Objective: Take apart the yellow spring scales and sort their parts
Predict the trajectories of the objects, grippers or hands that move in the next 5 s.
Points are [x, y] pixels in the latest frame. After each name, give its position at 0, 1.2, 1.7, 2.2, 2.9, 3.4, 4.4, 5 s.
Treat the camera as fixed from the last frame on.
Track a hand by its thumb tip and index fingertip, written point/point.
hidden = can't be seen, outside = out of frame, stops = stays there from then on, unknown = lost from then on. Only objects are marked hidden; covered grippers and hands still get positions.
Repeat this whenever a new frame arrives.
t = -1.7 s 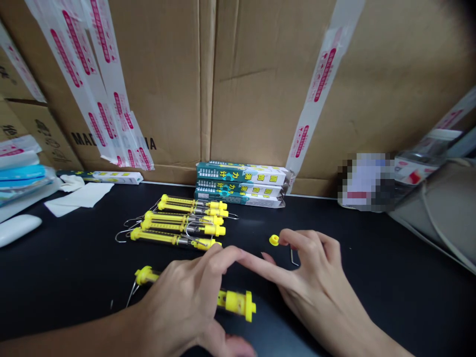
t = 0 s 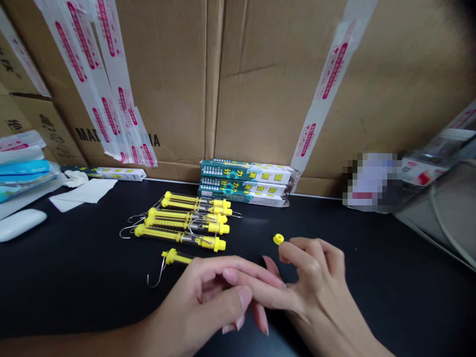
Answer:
left hand: [264, 288]/[283, 290] [262, 280]/[280, 283] [261, 278]/[280, 282] [267, 294]/[280, 286] [273, 296]/[272, 276] [271, 275]/[269, 274] [261, 265]/[255, 280] [245, 255]/[230, 297]
right hand: [282, 262]/[231, 262] [282, 262]/[229, 256] [280, 261]/[227, 255] [276, 263]/[223, 263] [275, 264]/[227, 262] [264, 286]/[256, 279] [272, 290]/[248, 283] [271, 265]/[227, 258]

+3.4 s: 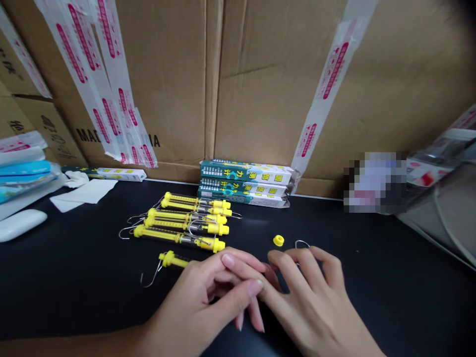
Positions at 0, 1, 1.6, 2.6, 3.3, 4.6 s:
yellow spring scale body with clear tube and hook: [181, 262] [181, 262] [181, 262] [181, 262] [181, 262] [205, 279]
yellow cylindrical end cap: [263, 278] [263, 278] [263, 278] [263, 278] [263, 278] [247, 298]
U-shaped metal wire handle: [302, 245] [302, 245] [302, 245] [302, 245] [302, 245] [307, 256]
left hand: [269, 278]/[268, 277] [259, 267]/[254, 282] [243, 258]/[228, 300] [249, 265]/[234, 306] [254, 272]/[224, 311] [208, 286]/[217, 280]
right hand: [263, 288]/[255, 281] [271, 293]/[247, 285] [271, 267]/[225, 259] [273, 277]/[232, 268] [270, 277]/[230, 279] [298, 236]/[296, 231]

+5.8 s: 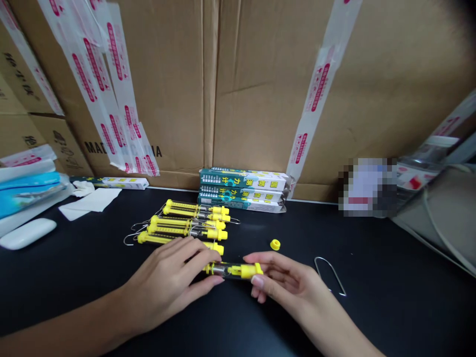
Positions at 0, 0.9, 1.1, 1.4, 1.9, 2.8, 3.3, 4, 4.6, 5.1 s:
yellow spring scale body with clear tube and hook: [205, 268] [205, 260] [205, 257] [205, 256] [205, 257] [205, 262] [207, 268] [208, 269] [214, 272] [217, 272]
yellow cylindrical end cap: [251, 271] [266, 257] [273, 257] [270, 259] [272, 247] [267, 251] [265, 253] [261, 260] [263, 257] [270, 302]
left hand: [219, 273]/[220, 264] [214, 261]/[212, 258] [210, 259]/[211, 254] [208, 259]/[211, 252] [207, 260]/[212, 254] [212, 265]/[212, 261] [216, 269]/[213, 267] [218, 270]/[213, 267] [220, 273]/[217, 271] [224, 273]/[224, 262]
right hand: [248, 273]/[242, 262] [264, 259]/[261, 250] [266, 256]/[265, 249] [263, 262]/[260, 253] [271, 249]/[258, 234] [269, 257]/[259, 243] [264, 259]/[266, 250] [262, 265]/[265, 264] [262, 264]/[256, 248] [278, 299]/[252, 285]

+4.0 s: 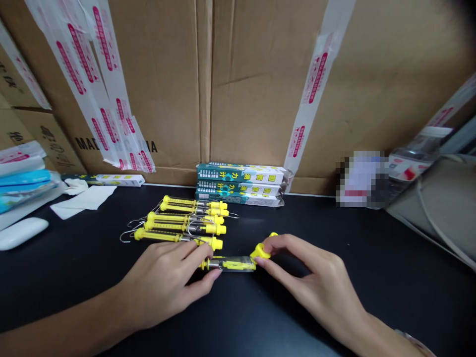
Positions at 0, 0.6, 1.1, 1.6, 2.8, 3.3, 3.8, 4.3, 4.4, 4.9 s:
yellow spring scale body with clear tube and hook: [206, 264] [213, 266] [216, 266] [213, 255] stops
yellow cylindrical end cap: [260, 253] [262, 249] [269, 292] [250, 273] [249, 264] [255, 260] [258, 244] [260, 240] [256, 244] [247, 262]
left hand: [217, 264]/[211, 261] [219, 267]/[216, 266] [223, 267]/[223, 256] [222, 288]/[243, 279] [217, 266]/[244, 271] [220, 276]/[231, 276] [219, 271]/[234, 258] [217, 268]/[235, 261] [216, 268]/[234, 263] [244, 284]/[241, 249]
right hand: [261, 258]/[264, 257] [261, 256]/[255, 241] [277, 290]/[252, 277] [248, 275]/[246, 263] [248, 265]/[247, 256] [257, 252]/[237, 253] [266, 243]/[253, 233] [265, 246]/[251, 238] [263, 247]/[250, 239] [254, 266]/[248, 249]

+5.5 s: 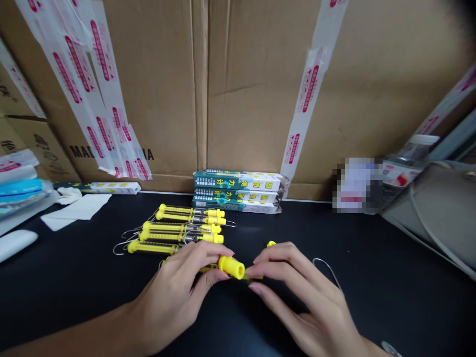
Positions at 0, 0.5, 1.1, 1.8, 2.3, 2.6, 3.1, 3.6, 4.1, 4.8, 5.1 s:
yellow cylindrical end cap: [231, 267] [229, 259] [235, 277] [235, 280] [237, 273] [235, 273] [249, 284] [259, 274] [275, 272] [245, 298] [251, 290]
left hand: [222, 263]/[231, 257] [226, 261]/[218, 246] [239, 283]/[239, 285] [229, 276]/[228, 279] [224, 270]/[241, 263] [225, 270]/[239, 264] [234, 284]/[238, 262] [237, 310]/[221, 330] [235, 306]/[223, 324] stops
right hand: [258, 282]/[247, 278] [255, 284]/[242, 267] [242, 285]/[238, 282] [241, 291]/[244, 289] [249, 291]/[244, 274] [252, 291]/[248, 278] [248, 292]/[246, 281] [250, 280]/[241, 261] [269, 279]/[258, 260] [246, 302]/[244, 295] [253, 293]/[247, 287]

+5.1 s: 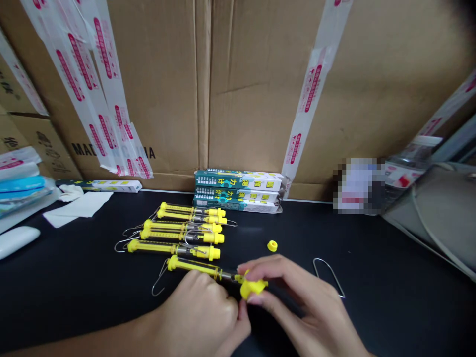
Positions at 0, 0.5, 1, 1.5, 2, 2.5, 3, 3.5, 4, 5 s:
yellow cylindrical end cap: [252, 289] [260, 259] [258, 255] [257, 261] [263, 252] [246, 270] [246, 268] [254, 268] [246, 270] [274, 241]
left hand: [235, 303]/[225, 321] [234, 302]/[223, 323] [233, 303]/[222, 325] [234, 301]/[224, 323] [235, 276]/[235, 286] [248, 277]/[247, 250] [241, 271]/[248, 261] [242, 277]/[242, 262] [241, 270]/[255, 262] outside/[309, 343]
right hand: [255, 292]/[248, 286] [265, 259]/[258, 266] [272, 258]/[258, 258] [276, 271]/[248, 254] [264, 254]/[253, 233] [254, 286]/[249, 256] [250, 285]/[248, 266] [261, 279]/[259, 270] [254, 288]/[251, 257] [274, 249]/[273, 237]

